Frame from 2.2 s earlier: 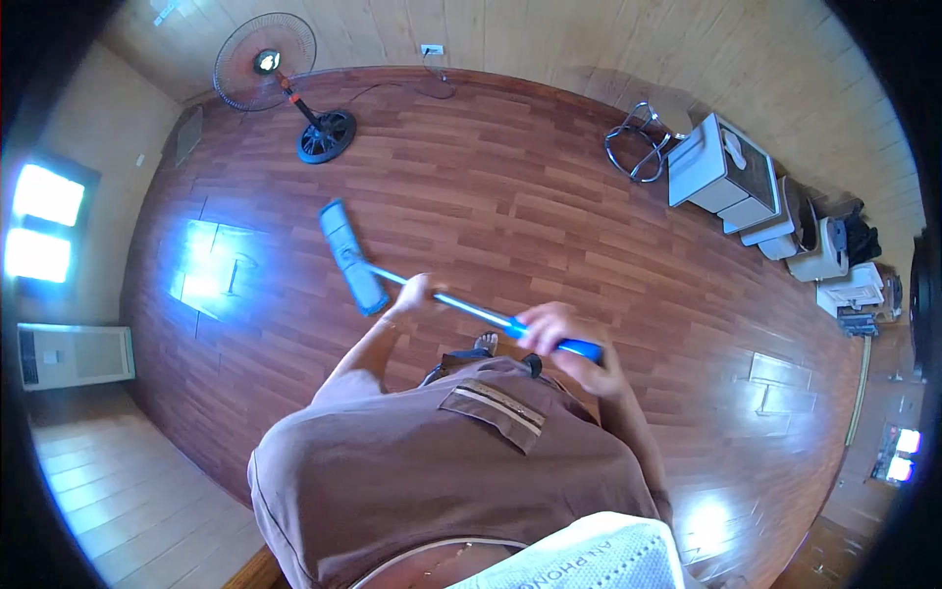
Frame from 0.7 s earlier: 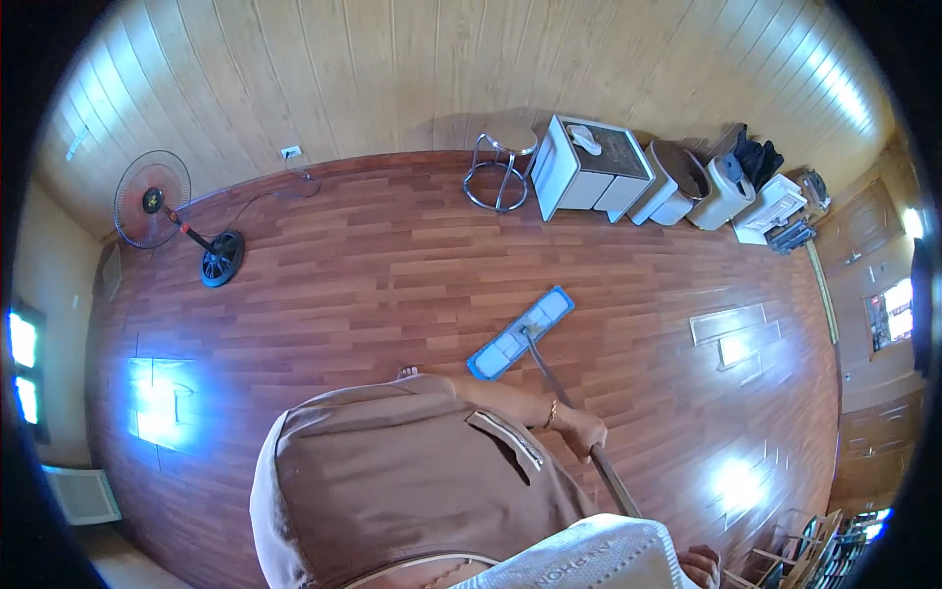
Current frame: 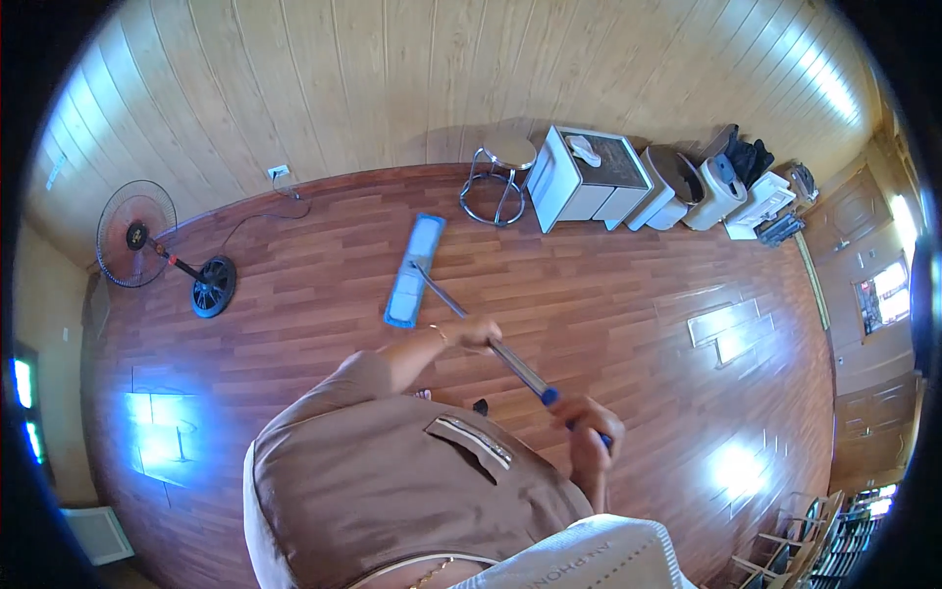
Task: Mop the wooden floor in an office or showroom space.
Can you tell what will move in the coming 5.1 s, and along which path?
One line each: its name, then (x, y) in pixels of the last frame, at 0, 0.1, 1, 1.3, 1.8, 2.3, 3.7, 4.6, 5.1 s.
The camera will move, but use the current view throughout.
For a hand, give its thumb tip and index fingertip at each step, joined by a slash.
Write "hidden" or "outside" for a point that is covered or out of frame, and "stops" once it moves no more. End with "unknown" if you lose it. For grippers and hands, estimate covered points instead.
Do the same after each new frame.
blue flat mop with metal handle: (449, 300) (424, 285) (350, 362) (447, 360) (598, 380) (621, 357) (574, 483) (498, 370) (441, 309)
left hand: (490, 354)/(486, 348) (460, 329)/(457, 322) (391, 365)/(381, 360) (475, 378)/(464, 371) (578, 398)/(574, 389) (550, 454)/(608, 367) (572, 467)/(587, 475) (426, 408)/(434, 401) (318, 426)/(317, 373)
right hand: (586, 433)/(572, 434) (525, 400)/(524, 404) (487, 367)/(491, 385) (639, 436)/(618, 448) (622, 526)/(640, 507) (538, 391)/(556, 371) (557, 456)/(556, 466) (474, 349)/(477, 343) (400, 333)/(404, 330)

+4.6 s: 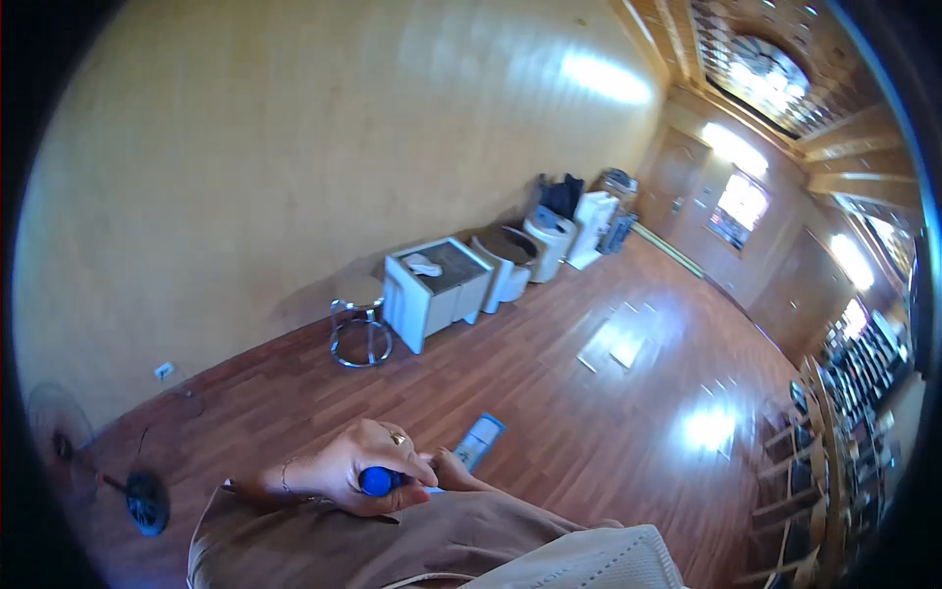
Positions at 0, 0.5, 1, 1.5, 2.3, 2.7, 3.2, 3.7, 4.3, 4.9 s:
blue flat mop with metal handle: (449, 468) (381, 444) (533, 466) (585, 486) (566, 351) (523, 321) (537, 292) (597, 305) (629, 359) (579, 483)
left hand: (425, 497)/(428, 488) (364, 544)/(343, 506) (474, 474)/(472, 464) (562, 449)/(557, 444) (587, 357)/(584, 350) (568, 316)/(559, 297) (539, 276)/(531, 277) (583, 283)/(580, 279) (592, 296)/(592, 293) (606, 393)/(611, 398)
right hand: (417, 472)/(416, 465) (352, 485)/(354, 482) (498, 487)/(500, 487) (560, 501)/(566, 508) (525, 377)/(528, 380) (472, 370)/(470, 370) (496, 331)/(503, 331) (559, 336)/(559, 336) (587, 374)/(591, 381) (541, 502)/(542, 508)

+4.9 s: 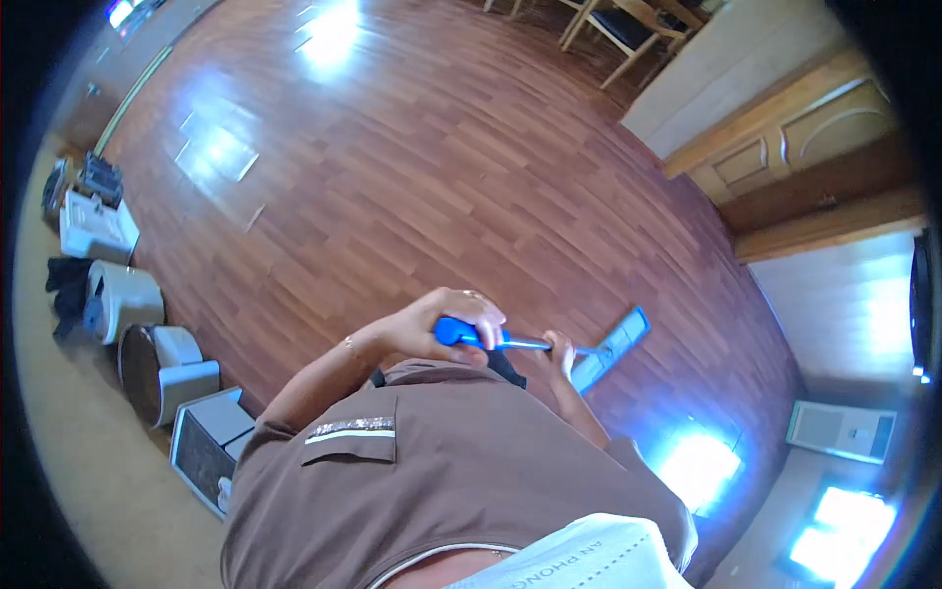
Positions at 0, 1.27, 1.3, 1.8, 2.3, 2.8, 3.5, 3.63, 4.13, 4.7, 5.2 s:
blue flat mop with metal handle: (571, 349) (475, 163) (452, 163) (275, 221) (417, 135) (597, 164) (556, 86) (522, 67) (378, 108) (372, 145) (344, 128)
left hand: (483, 365)/(489, 349) (492, 250)/(474, 234) (473, 250)/(451, 234) (315, 306)/(268, 306) (351, 210)/(334, 190) (545, 140)/(551, 134) (552, 81)/(550, 72) (549, 72)/(540, 61) (517, 58)/(500, 45) (455, 131)/(437, 134) (434, 133)/(420, 137)
right hand: (534, 344)/(544, 344) (451, 204)/(465, 203) (430, 201)/(443, 200) (303, 282)/(303, 277) (399, 187)/(410, 184) (570, 189)/(580, 187) (535, 115)/(546, 117) (508, 102)/(516, 105) (395, 149)/(396, 145) (555, 30)/outside (506, 12)/(503, 7)

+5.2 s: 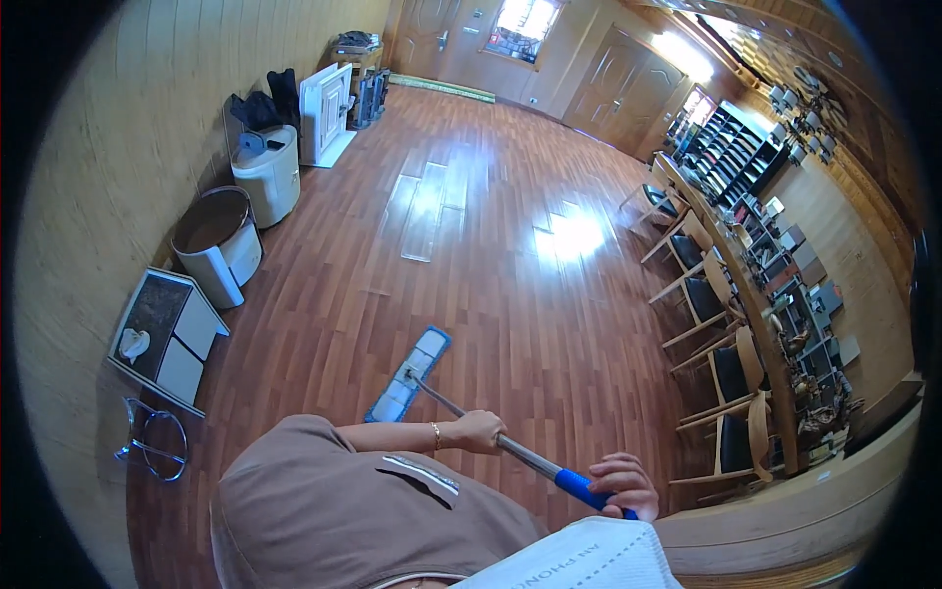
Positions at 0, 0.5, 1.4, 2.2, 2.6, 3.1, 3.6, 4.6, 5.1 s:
blue flat mop with metal handle: (450, 406) (367, 384) (348, 361) (340, 362) (343, 364) (333, 377) (273, 417) (433, 384) (533, 392)
left hand: (501, 456)/(493, 444) (415, 416)/(401, 409) (390, 377)/(378, 371) (381, 375)/(365, 370) (391, 381)/(375, 376) (399, 400)/(383, 391) (357, 434)/(337, 441) (489, 440)/(481, 430) (560, 451)/(555, 444)
right hand: (599, 514)/(610, 498) (503, 494)/(497, 492) (513, 516)/(510, 514) (531, 526)/(529, 523) (542, 534)/(547, 518) (438, 424)/(452, 411) (406, 473)/(411, 457) (542, 512)/(539, 494) (643, 479)/(643, 477)

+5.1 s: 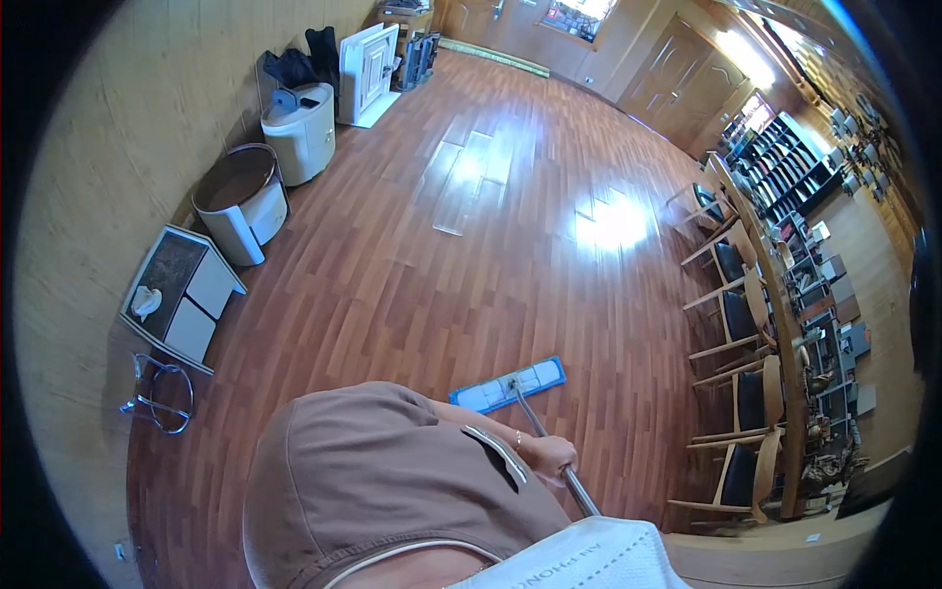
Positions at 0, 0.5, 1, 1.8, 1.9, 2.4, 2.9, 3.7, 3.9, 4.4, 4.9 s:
blue flat mop with metal handle: (539, 427) (465, 314) (361, 279) (262, 438) (265, 442) (310, 359) (411, 306) (445, 299) (487, 327) (579, 468) (563, 561)
left hand: (559, 482)/(556, 474) (504, 370)/(504, 365) (419, 321)/(411, 312) (338, 410)/(329, 420) (334, 415)/(325, 428) (373, 368)/(357, 377) (437, 355)/(427, 344) (347, 345)/(333, 330) (368, 368)/(362, 348) (530, 461)/(531, 453) (543, 545)/(557, 543)
right hand: (625, 578)/(627, 571) (541, 415)/(550, 410) (454, 344)/(456, 345) (390, 386)/(382, 384) (383, 389)/(378, 387) (430, 411)/(426, 399) (380, 428)/(394, 397) (377, 341)/(385, 338) (407, 355)/(416, 354) (531, 449)/(536, 463) (540, 545)/(544, 549)

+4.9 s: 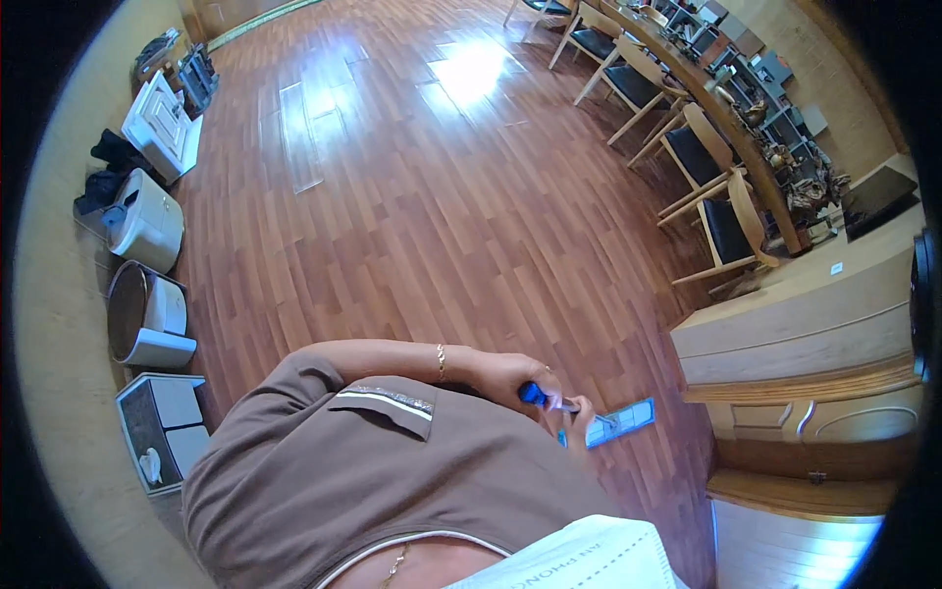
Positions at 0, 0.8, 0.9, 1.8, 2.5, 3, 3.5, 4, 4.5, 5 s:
blue flat mop with metal handle: (586, 412) (474, 245) (431, 230) (307, 189) (591, 215) (598, 215) (495, 151) (369, 163) (352, 181) (336, 190)
left hand: (533, 420)/(549, 409) (455, 318)/(443, 304) (421, 302)/(405, 291) (235, 269)/(214, 248) (569, 200)/(573, 192) (583, 197)/(583, 186) (509, 168)/(501, 161) (489, 152)/(472, 148) (434, 162)/(421, 160) (388, 202)/(384, 202)
right hand: (564, 402)/(571, 403) (465, 267)/(467, 268) (424, 257)/(430, 256) (304, 273)/(304, 268) (562, 243)/(572, 249) (578, 234)/(587, 240) (485, 182)/(491, 176) (391, 202)/(395, 191) (529, 74)/(473, 60) (472, 96)/(476, 104)

